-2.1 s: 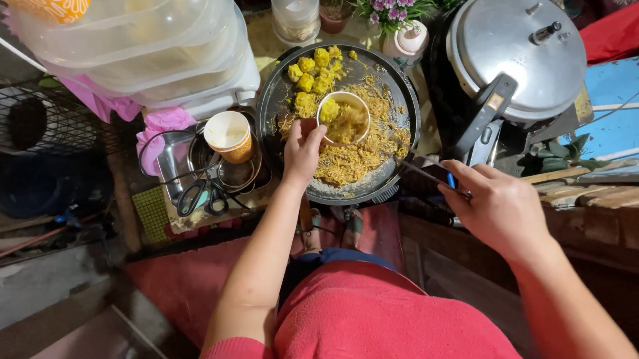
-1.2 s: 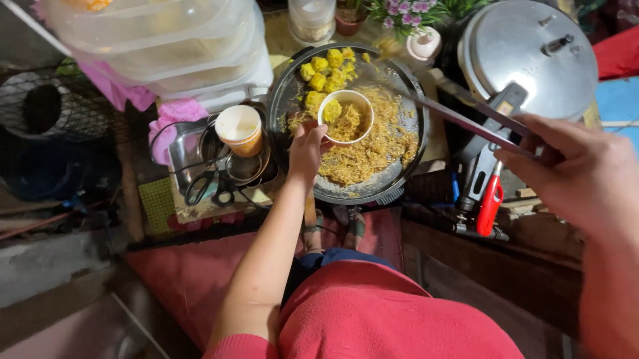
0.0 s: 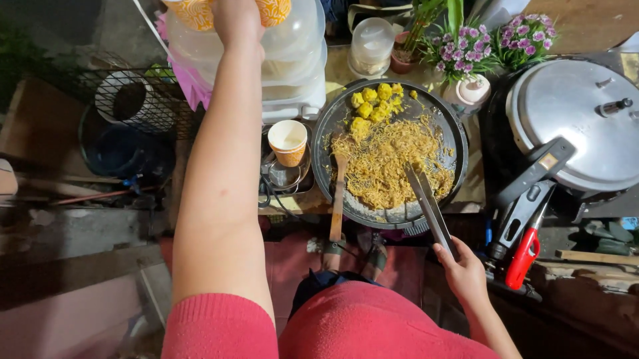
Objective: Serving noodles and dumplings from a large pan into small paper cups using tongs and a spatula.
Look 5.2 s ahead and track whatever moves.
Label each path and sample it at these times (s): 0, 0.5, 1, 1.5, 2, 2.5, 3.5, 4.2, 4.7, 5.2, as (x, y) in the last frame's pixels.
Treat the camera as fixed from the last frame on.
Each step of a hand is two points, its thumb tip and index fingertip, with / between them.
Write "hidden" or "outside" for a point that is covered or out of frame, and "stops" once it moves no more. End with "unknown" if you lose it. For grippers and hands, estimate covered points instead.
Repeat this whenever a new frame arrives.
orange patterned paper cup: (289, 142) (289, 142) (285, 140) (281, 135) (271, 129) (299, 140) (313, 147) (303, 156) (309, 156) (380, 143)
metal tongs: (431, 209) (439, 205) (430, 197) (418, 196) (424, 180) (428, 202) (408, 194) (390, 197) (417, 191) (483, 172)
left hand: outside (272, 80)/(255, 79) (262, 140)/(257, 135) (263, 138)/(259, 142) (256, 137)/(253, 138) (284, 140)/(273, 143) (302, 147)/(289, 152) (292, 156)/(278, 160) (298, 156)/(284, 158) (367, 140)/(355, 146)
right hand: (437, 246)/(445, 238) (440, 240)/(450, 233) (435, 231)/(445, 219) (424, 229)/(435, 212) (429, 214)/(437, 200) (440, 242)/(448, 228) (417, 234)/(428, 221) (416, 222)/(426, 202) (434, 217)/(444, 204) (503, 207)/(514, 194)

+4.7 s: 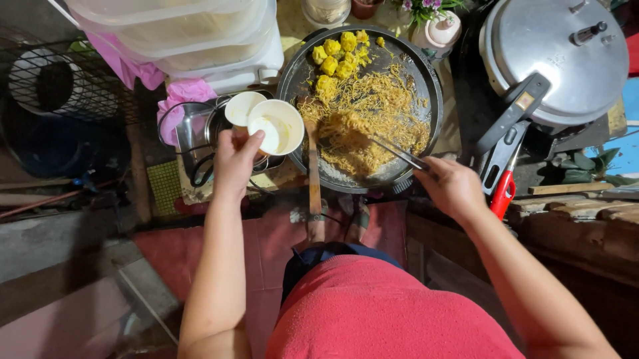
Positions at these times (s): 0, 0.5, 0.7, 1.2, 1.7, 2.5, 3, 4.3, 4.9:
orange patterned paper cup: (275, 128) (352, 103) (368, 96) (361, 108) (297, 104) (289, 111) (295, 114) (368, 101) (308, 105)
metal tongs: (395, 151) (466, 122) (446, 129) (451, 108) (408, 125) (409, 167) (374, 166) (437, 131) (441, 123)
left hand: (263, 129)/(247, 134) (338, 102)/(325, 110) (354, 97)/(339, 110) (343, 109)/(337, 120) (283, 105)/(273, 115) (270, 111)/(261, 123) (276, 114)/(268, 123) (348, 112)/(341, 112) (287, 111)/(285, 117)
right hand: (416, 175)/(425, 160) (488, 159)/(498, 143) (472, 160)/(480, 155) (490, 124)/(506, 94) (428, 169)/(438, 164) (431, 202)/(438, 187) (403, 197)/(412, 182) (466, 178)/(477, 180) (454, 170)/(446, 171)

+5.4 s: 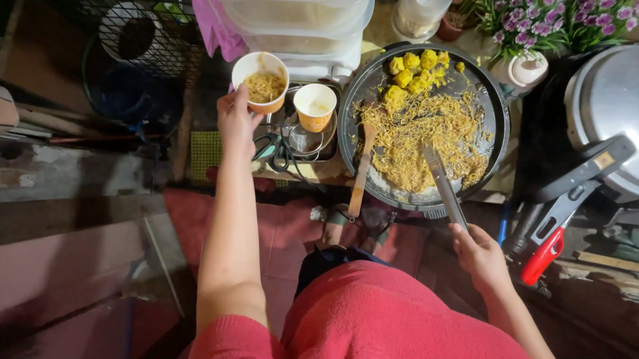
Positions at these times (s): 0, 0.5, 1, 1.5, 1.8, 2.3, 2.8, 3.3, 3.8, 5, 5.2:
orange patterned paper cup: (261, 83) (248, 85) (255, 96) (264, 95) stops
orange patterned paper cup: (315, 107) (315, 107) (315, 107) (318, 111) (319, 108) (344, 115) stops
metal tongs: (444, 187) (451, 194) (447, 193) (470, 191) (464, 196) (471, 200) (477, 209) (477, 214) (472, 213) (484, 213) (482, 216)
wooden spatula: (362, 170) (362, 170) (362, 170) (362, 170) (362, 170) (366, 154) (359, 157) (360, 153) (357, 169) (414, 116) (441, 137)
left hand: (242, 85)/(241, 92) (236, 84)/(232, 95) (246, 93)/(234, 97) (298, 109)/(292, 109) (298, 105)/(289, 105) (369, 190)/(354, 171) (335, 174)/(334, 161) (333, 155)/(329, 148) (329, 176)/(337, 162) (387, 112)/(376, 114) (406, 129)/(402, 125)
right hand: (456, 226)/(452, 229) (459, 231)/(458, 231) (453, 230)/(452, 230) (468, 228)/(470, 227) (465, 234)/(465, 231) (471, 239)/(469, 235) (479, 247)/(476, 242) (484, 255)/(477, 251) (485, 252)/(477, 246) (490, 256)/(483, 250) (488, 258)/(482, 253)

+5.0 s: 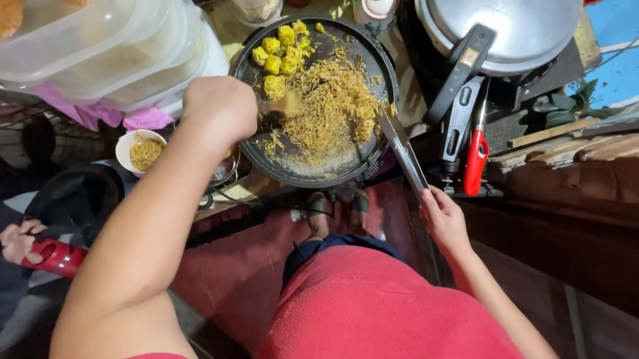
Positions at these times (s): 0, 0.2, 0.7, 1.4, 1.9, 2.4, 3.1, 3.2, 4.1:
metal tongs: (403, 155) (403, 158) (399, 153) (405, 154) (402, 156) (401, 152) (400, 152) (407, 153) (396, 134)
wooden spatula: (279, 105) (315, 112) (281, 73) (298, 48) (301, 41) (318, 50) (341, 77) (348, 82) (319, 101)
left hand: (245, 117)/(240, 122) (273, 122)/(272, 119) (249, 72)/(244, 77) (272, 36)/(264, 34) (268, 13)/(263, 20) (281, 14)/(273, 19) (321, 73)/(308, 58) (323, 73)/(305, 54) (296, 85)/(295, 89)
right hand: (424, 192)/(419, 188) (424, 194)/(420, 190) (422, 193)/(416, 188) (426, 194)/(419, 191) (424, 195)/(420, 189) (424, 191)/(420, 185) (424, 192)/(417, 185) (427, 191)/(421, 184) (414, 172)/(412, 169)

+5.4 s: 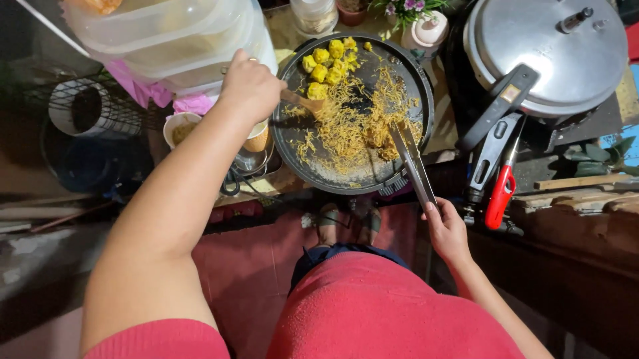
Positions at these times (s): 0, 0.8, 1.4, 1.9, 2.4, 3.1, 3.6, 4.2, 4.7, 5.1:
orange patterned paper cup: (256, 136) (256, 136) (256, 136) (256, 136) (256, 136) (256, 136) (256, 136) (256, 136) (256, 136) (247, 124)
metal tongs: (412, 165) (414, 174) (408, 164) (418, 169) (429, 169) (408, 165) (393, 161) (393, 165) (395, 158) (405, 157)
wooden spatula: (303, 102) (283, 118) (327, 152) (317, 139) (327, 139) (334, 155) (333, 166) (326, 172) (314, 186) (314, 186)
left hand: (279, 93)/(286, 90) (244, 113)/(253, 106) (288, 152)/(302, 147) (279, 143)/(291, 134) (289, 144)/(302, 132) (304, 175)/(310, 157) (313, 191)/(313, 170) (316, 194)/(302, 167) (254, 152)/(202, 132) (264, 141)/(211, 121)
right hand: (429, 205)/(428, 201) (429, 211)/(427, 209) (428, 204)/(425, 201) (434, 207)/(431, 203) (443, 205)/(439, 202) (423, 200)/(425, 187) (402, 194)/(414, 176) (410, 198)/(416, 176) (408, 195)/(415, 179) (416, 193)/(420, 183)

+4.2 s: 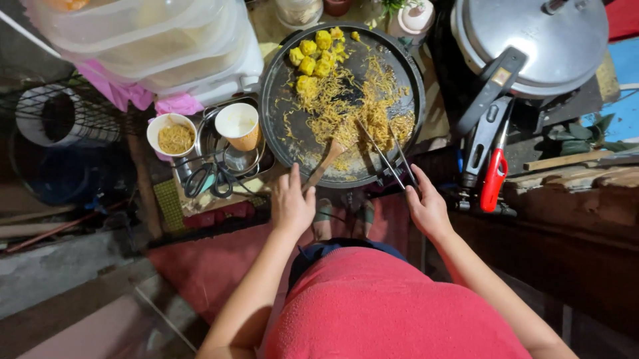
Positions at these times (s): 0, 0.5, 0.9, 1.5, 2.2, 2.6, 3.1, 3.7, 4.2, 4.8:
orange patterned paper cup: (239, 126) (239, 126) (236, 124) (223, 129) outside (314, 120) (378, 98) (338, 105) (316, 122) (317, 125)
metal tongs: (388, 157) (389, 149) (399, 148) (404, 135) (405, 131) (425, 118) (422, 129) (409, 129) (414, 158) (404, 162)
wooden spatula: (321, 168) (310, 183) stops
left hand: (313, 191)/(296, 165) (246, 153)/(190, 136) (255, 141)/(198, 123) (248, 133)/(194, 126) (20, 282)/outside (333, 141)/(276, 90) (375, 127)/(346, 54) (351, 132)/(298, 75) (328, 145)/(271, 96) (328, 148)/(270, 99)
right hand: (407, 188)/(412, 165) (405, 185)/(411, 169) (413, 183)/(416, 173) (430, 173)/(427, 176) (432, 166)/(430, 173) (457, 164)/(443, 153) (453, 161)/(458, 144) (444, 180)/(451, 152) (422, 195)/(427, 189) (420, 195)/(430, 190)

